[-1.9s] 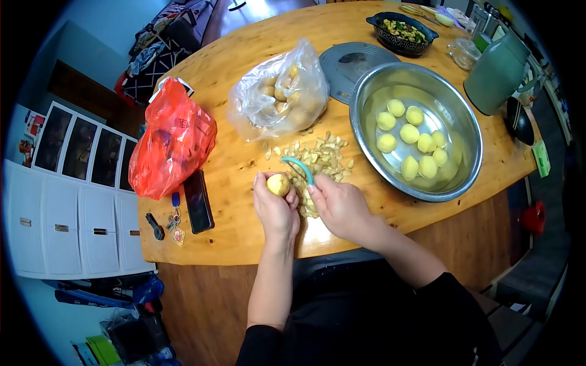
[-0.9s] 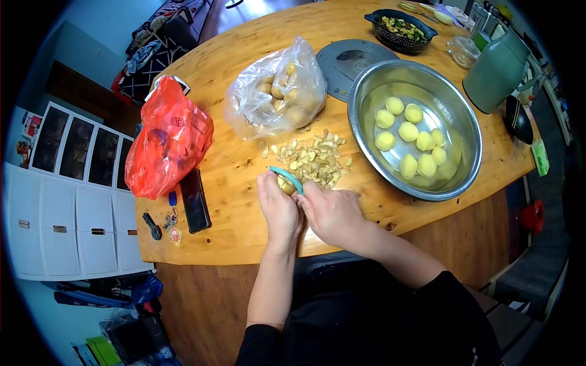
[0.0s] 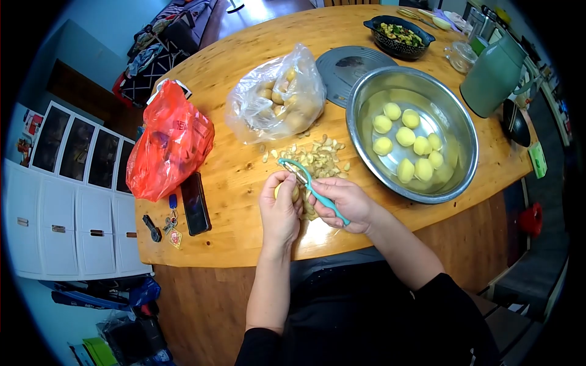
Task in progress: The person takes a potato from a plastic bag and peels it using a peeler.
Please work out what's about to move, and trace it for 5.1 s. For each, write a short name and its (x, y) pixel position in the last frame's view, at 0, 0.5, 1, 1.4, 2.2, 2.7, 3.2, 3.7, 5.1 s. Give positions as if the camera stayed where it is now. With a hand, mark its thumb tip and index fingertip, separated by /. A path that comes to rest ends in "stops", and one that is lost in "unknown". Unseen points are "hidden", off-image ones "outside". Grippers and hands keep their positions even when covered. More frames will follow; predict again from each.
teal vegetable peeler: (309, 186) (301, 176) (291, 184) (299, 172) (313, 177) (306, 165) (293, 188) (306, 173) (300, 169)
left hand: (290, 174)/(294, 177) (265, 173)/(281, 175) (264, 180)/(273, 183) (261, 175)/(273, 178) (286, 172)/(290, 178) (279, 172)/(284, 172) (265, 178)/(276, 182) (265, 180)/(274, 186) (265, 173)/(274, 172)
right hand: (315, 179)/(311, 200) (308, 192)/(318, 195) (301, 200)/(313, 202) (304, 188)/(306, 201) (316, 175)/(313, 192) (307, 184)/(314, 196) (303, 207)/(313, 207) (314, 194)/(323, 195) (292, 186)/(306, 185)

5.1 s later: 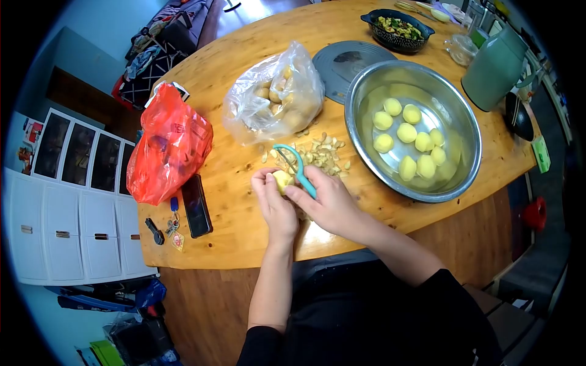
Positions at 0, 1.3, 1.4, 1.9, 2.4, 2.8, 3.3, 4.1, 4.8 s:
teal vegetable peeler: (299, 169) (286, 177) (287, 176) (286, 179) (299, 166) (307, 160) (283, 184) (285, 183) (289, 179)
left hand: (263, 175)/(272, 173) (261, 178)/(266, 174) (260, 182)/(267, 176) (255, 178)/(267, 174) (261, 171)/(273, 168) (252, 172)/(267, 165) (251, 178)/(262, 175) (256, 170)/(272, 175) (258, 174)/(271, 176)
right hand: (291, 188)/(305, 186) (295, 197)/(305, 199) (297, 194)/(308, 196) (294, 199)/(306, 201) (289, 185)/(301, 191) (303, 180)/(312, 180) (295, 202)/(305, 203) (296, 202)/(307, 203) (298, 199)/(311, 202)

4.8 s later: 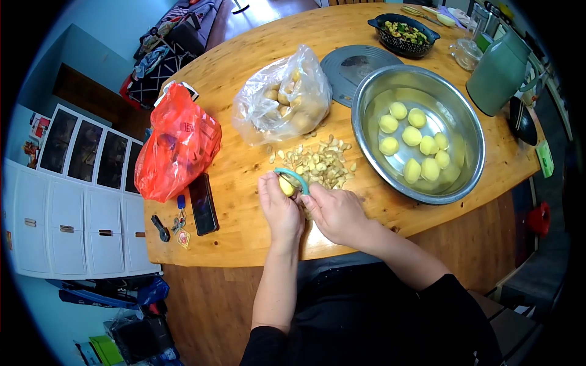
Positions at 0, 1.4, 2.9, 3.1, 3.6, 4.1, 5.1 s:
teal vegetable peeler: (297, 179) (292, 180) (303, 168) (302, 170) (309, 164) (291, 180) (292, 183)
right hand: (305, 198)/(317, 202) (302, 198)/(314, 202) (309, 187)/(318, 196) (308, 191)/(319, 196) (315, 183)/(325, 188) (300, 199)/(313, 201) (301, 201)/(313, 201)

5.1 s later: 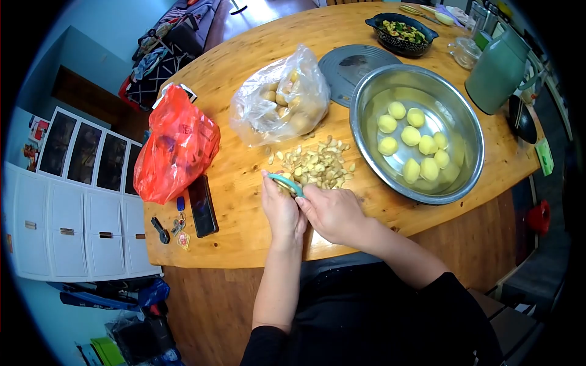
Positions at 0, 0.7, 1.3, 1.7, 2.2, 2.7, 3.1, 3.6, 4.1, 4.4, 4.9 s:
teal vegetable peeler: (290, 184) (294, 180) (294, 180) (306, 170) (302, 176) (304, 172) (313, 168) (297, 151) (325, 157) (317, 160) (307, 166)
small yellow potato: (283, 185) (286, 185) (286, 186) (283, 185) (281, 187) (285, 183) (275, 186) (333, 174) (394, 161) stops
left hand: (261, 173)/(280, 172) (267, 173)/(281, 175) (267, 174)/(282, 176) (264, 170)/(281, 174) (252, 177)/(277, 179) (265, 175)/(280, 176) (261, 170)/(277, 174) (400, 131)/(382, 137) (281, 143)/(276, 146) (336, 259)/(332, 250) (291, 213)/(288, 212)
right hand: (300, 202)/(312, 202) (304, 198)/(316, 199) (305, 197)/(318, 197) (313, 190)/(322, 192) (311, 195)/(321, 196) (292, 194)/(296, 198) (324, 182)/(330, 179) (325, 182)/(328, 172) (331, 173)/(343, 174) (325, 178)/(332, 175) (316, 183)/(326, 180)

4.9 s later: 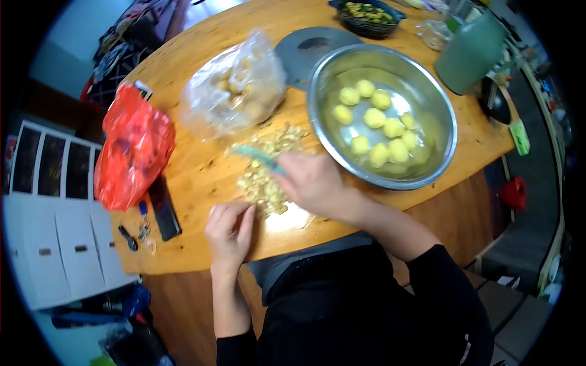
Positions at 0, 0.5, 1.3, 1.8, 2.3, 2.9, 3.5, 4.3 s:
teal vegetable peeler: (262, 158) (274, 160) (277, 163) (280, 160) (284, 157) (264, 189) (251, 207) (256, 186)
round brown-skinned potato: hidden hidden hidden hidden (216, 137) (239, 202) (248, 201) (247, 190)
left hand: (251, 209)/(247, 208) (220, 183)/(216, 178) (200, 103)/(203, 100) (254, 112)/(244, 114) (223, 142)/(210, 125) (222, 193)/(237, 184) (227, 189)/(244, 191) (228, 177)/(242, 182)
right hand: (273, 175)/(284, 172) (287, 174)/(285, 161) (284, 174)/(284, 167) (285, 173)/(288, 166) (282, 172)/(285, 165) (271, 206)/(274, 197) (267, 221)/(274, 216) (269, 205)/(276, 201)

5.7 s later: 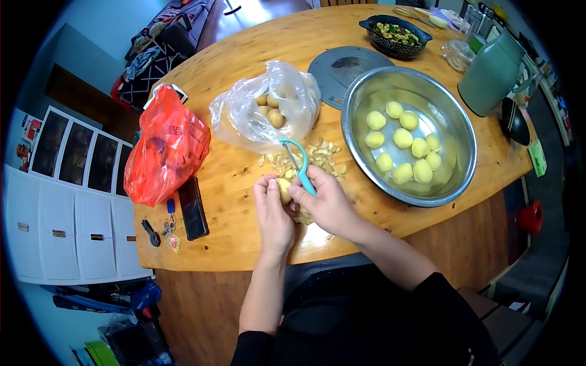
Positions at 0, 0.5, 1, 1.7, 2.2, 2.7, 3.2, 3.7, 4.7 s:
teal vegetable peeler: (301, 166) (288, 178) (298, 169) (293, 175) (302, 170) (280, 188) (295, 170) (287, 174) (288, 174)
round brown-skinned potato: (283, 190) (270, 187) (271, 193) (272, 190) (270, 189) (276, 188) (270, 187) (275, 186) (271, 191)
left hand: (268, 181)/(277, 177) (251, 183)/(264, 174) (250, 188)/(266, 180) (251, 182)/(266, 181) (246, 178)/(268, 177) (250, 182)/(268, 181) (246, 178)/(264, 173) (251, 178)/(268, 172) (248, 179)/(268, 179)
right hand: (289, 186)/(294, 188) (296, 199)/(306, 201) (306, 188)/(314, 192) (301, 195)/(313, 197) (307, 188)/(316, 183) (293, 205)/(304, 207) (303, 188)/(313, 192) (298, 192)/(306, 193) (299, 190)/(309, 191)

